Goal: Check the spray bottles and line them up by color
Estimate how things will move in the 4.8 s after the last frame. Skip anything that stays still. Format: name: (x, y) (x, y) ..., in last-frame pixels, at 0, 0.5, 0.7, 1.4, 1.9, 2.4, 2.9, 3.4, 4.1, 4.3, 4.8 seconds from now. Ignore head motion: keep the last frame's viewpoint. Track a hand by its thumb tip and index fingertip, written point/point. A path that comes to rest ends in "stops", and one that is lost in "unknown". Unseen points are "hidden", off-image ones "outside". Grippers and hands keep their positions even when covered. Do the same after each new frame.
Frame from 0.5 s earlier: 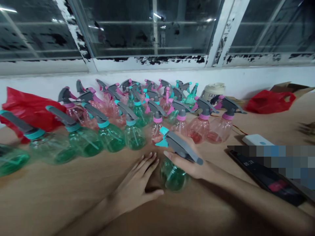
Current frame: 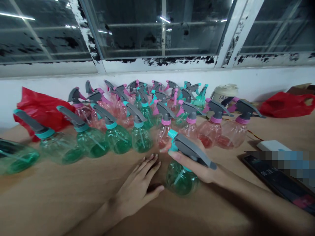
right hand: (173, 156)/(167, 154) (172, 158)/(163, 145) (172, 159)/(163, 144) (173, 161)/(162, 143) (171, 162)/(168, 153) (172, 160)/(168, 148) (172, 163)/(165, 146) (174, 158)/(171, 157) (172, 159)/(164, 140) (172, 159)/(164, 142) (172, 157)/(171, 154)

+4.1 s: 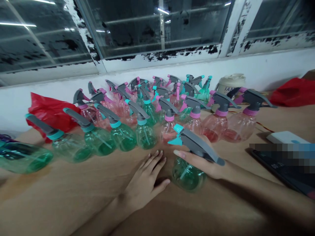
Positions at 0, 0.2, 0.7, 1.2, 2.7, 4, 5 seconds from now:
green spray bottle with grey and teal trigger: (190, 163) (189, 163) (191, 164) (190, 162) (193, 161) outside (38, 163)
green spray bottle with grey and teal trigger: (68, 142) (68, 142) (68, 142) (68, 142) (68, 142) (68, 142) (67, 150)
left hand: (169, 181)/(166, 158) (169, 182)/(166, 159) (169, 182)/(166, 159) (169, 181)/(166, 159) (167, 179)/(166, 159) outside/(66, 214) (40, 169)/(26, 162)
right hand: (176, 154)/(167, 136) (176, 154)/(168, 138) (177, 152)/(175, 149) (177, 156)/(171, 139) (176, 152)/(177, 150) outside (31, 141)/(50, 134)

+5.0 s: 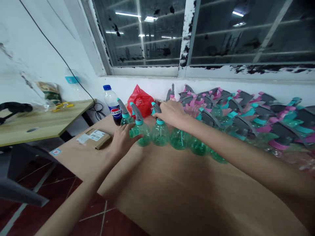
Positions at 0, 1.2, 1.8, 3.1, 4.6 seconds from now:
green spray bottle with grey and teal trigger: (141, 129) (141, 122) stops
green spray bottle with grey and teal trigger: (160, 128) (187, 160) (237, 186) (296, 190) (296, 191)
left hand: (142, 134)/(136, 126) (143, 131)/(133, 122) (253, 215)/(235, 173) (249, 197)/(248, 173) unknown
right hand: (152, 115)/(157, 113) (188, 142)/(193, 144) (283, 190)/(288, 190) (298, 176)/(280, 160) (294, 179)/(278, 155)

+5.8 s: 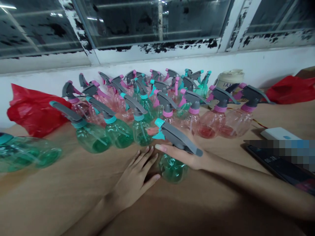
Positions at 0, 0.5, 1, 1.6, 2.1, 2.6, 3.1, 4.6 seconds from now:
left hand: (158, 175)/(158, 153) (158, 175)/(158, 153) (158, 176)/(158, 155) (158, 176)/(159, 155) (158, 176)/(158, 154) (158, 175)/(158, 155) (158, 176)/(159, 155) (161, 182)/(155, 152)
right hand: (159, 150)/(151, 135) (159, 151)/(151, 134) (160, 145)/(162, 146) (159, 149)/(160, 140) (159, 151)/(154, 136) (160, 149)/(158, 145) (159, 152)/(155, 139) (162, 153)/(152, 137)

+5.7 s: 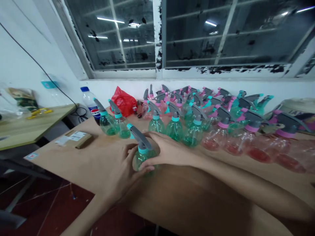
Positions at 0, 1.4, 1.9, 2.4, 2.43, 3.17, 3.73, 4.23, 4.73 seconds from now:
green spray bottle with grey and teal trigger: (144, 155) (137, 124) (137, 121) stops
green spray bottle with grey and teal trigger: (157, 123) (155, 129) (174, 154) (204, 165) (206, 165) (222, 160) (222, 155) stops
left hand: (151, 165)/(145, 147) (140, 131)/(131, 118) (183, 169)/(174, 144) (222, 182)/(209, 155) (225, 183)/(212, 156) (214, 172)/(211, 150) (207, 180)/(208, 154) stops
right hand: (143, 167)/(138, 136) (150, 115)/(156, 117) (178, 137)/(184, 139) (213, 170)/(206, 143) (214, 170)/(206, 140) (221, 143)/(214, 136) (221, 140)/(213, 133) (220, 140)/(209, 132) (224, 135)/(222, 143)

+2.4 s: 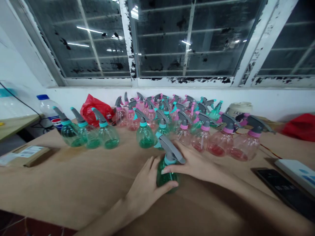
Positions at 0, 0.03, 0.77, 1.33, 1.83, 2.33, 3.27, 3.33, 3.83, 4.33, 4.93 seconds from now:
green spray bottle with grey and teal trigger: (168, 168) (170, 169) (183, 161) (184, 157) stops
left hand: (177, 183)/(169, 158) (179, 184)/(171, 159) (175, 175)/(174, 154) (173, 184)/(174, 158) stops
right hand: (164, 172)/(165, 147) (166, 172)/(164, 144) (175, 146)/(171, 140) (176, 143)/(172, 137) (176, 143)/(170, 136) (177, 138)/(179, 145) (177, 141)/(173, 136) (177, 141)/(172, 135) (177, 141)/(172, 134) (178, 139)/(177, 144) (178, 141)/(173, 134)

